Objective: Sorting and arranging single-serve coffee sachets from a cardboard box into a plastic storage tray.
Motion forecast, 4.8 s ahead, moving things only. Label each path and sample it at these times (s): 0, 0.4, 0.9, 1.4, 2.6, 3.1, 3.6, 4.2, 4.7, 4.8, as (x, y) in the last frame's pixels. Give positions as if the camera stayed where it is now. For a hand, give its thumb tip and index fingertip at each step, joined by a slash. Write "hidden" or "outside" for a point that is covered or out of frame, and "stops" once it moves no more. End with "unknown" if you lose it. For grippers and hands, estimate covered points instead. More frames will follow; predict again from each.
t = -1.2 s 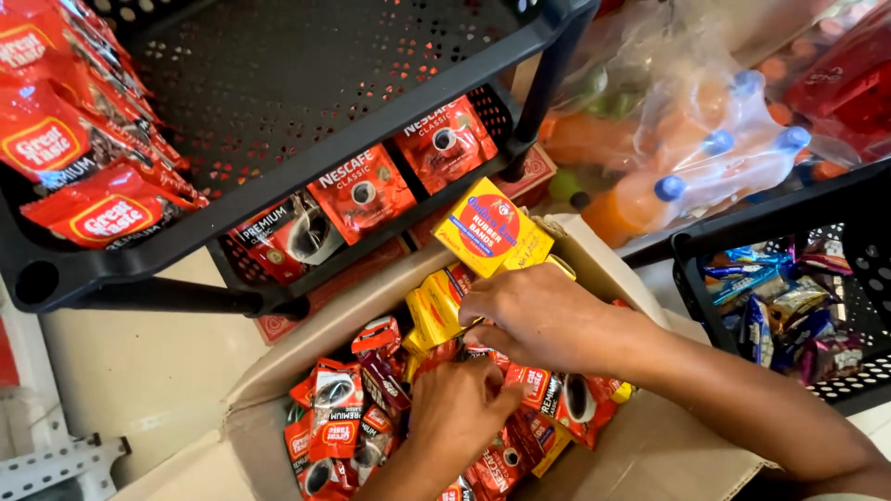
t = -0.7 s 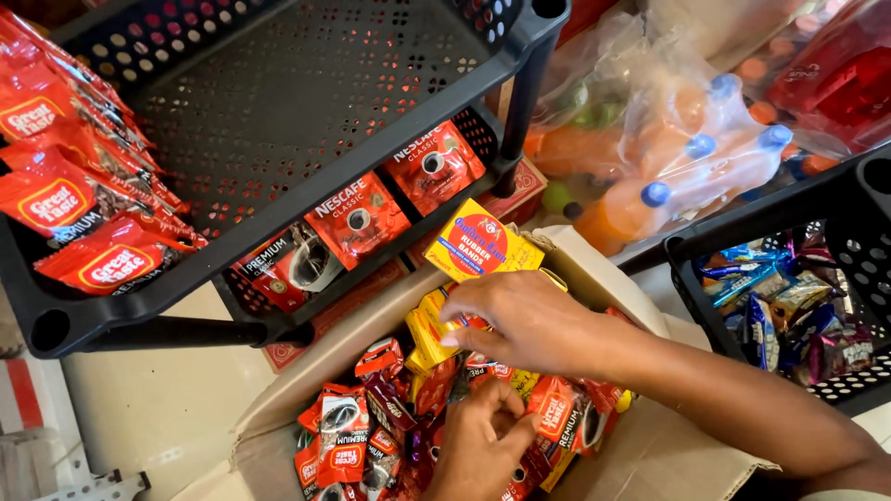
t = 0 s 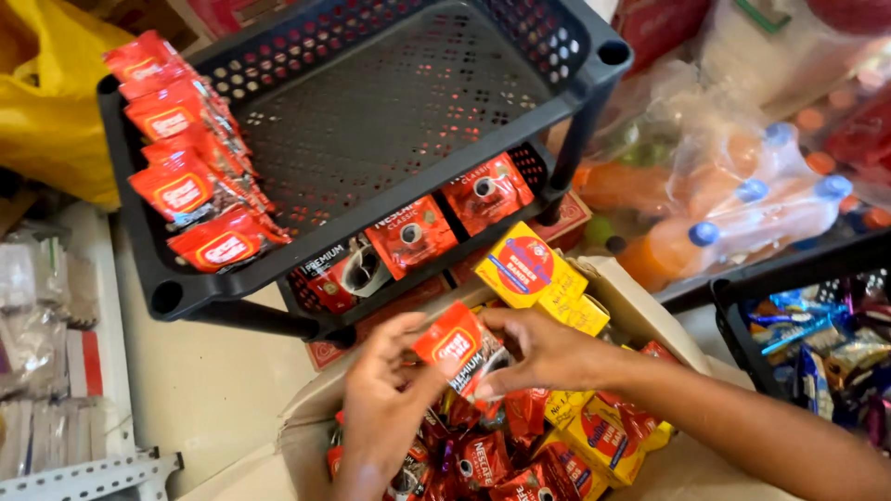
red Great Taste coffee sachet: (464, 356) (455, 350) (436, 339) (446, 351) (285, 106) (250, 84) (243, 84) (238, 83) (199, 75) (199, 75)
left hand: (440, 349)/(416, 317) (455, 357)/(437, 330) (386, 326)/(396, 322) (408, 328)/(415, 328) (231, 79)/(226, 77) (189, 48)/(197, 47) (184, 53)/(200, 53) (182, 54)/(186, 49) (162, 54)/(161, 51) (162, 88)/(158, 73)
right hand: (481, 397)/(458, 346) (479, 373)/(462, 350) (482, 373)/(473, 350) (484, 359)/(463, 322) (323, 105)/(331, 100) (286, 77)/(292, 72) (284, 85)/(292, 87) (277, 82)/(286, 75) (273, 79)/(277, 57) (291, 129)/(291, 106)

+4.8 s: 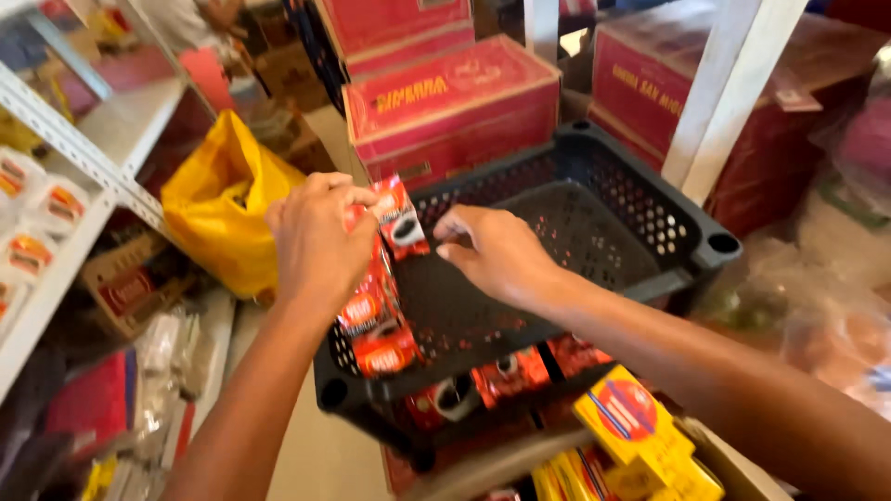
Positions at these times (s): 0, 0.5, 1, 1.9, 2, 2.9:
red Great Taste coffee sachet: hidden hidden hidden (532, 491) (528, 492) (486, 456)
left hand: (371, 217)/(370, 207) (495, 462)/(493, 453) (508, 495)/(508, 486) outside/(525, 471) outside/(528, 472) (525, 486)/(484, 438)
right hand: (442, 251)/(444, 235) (520, 440)/(513, 425) outside (542, 454)/(539, 436) (537, 454)/(537, 436) (522, 467)/(517, 454)

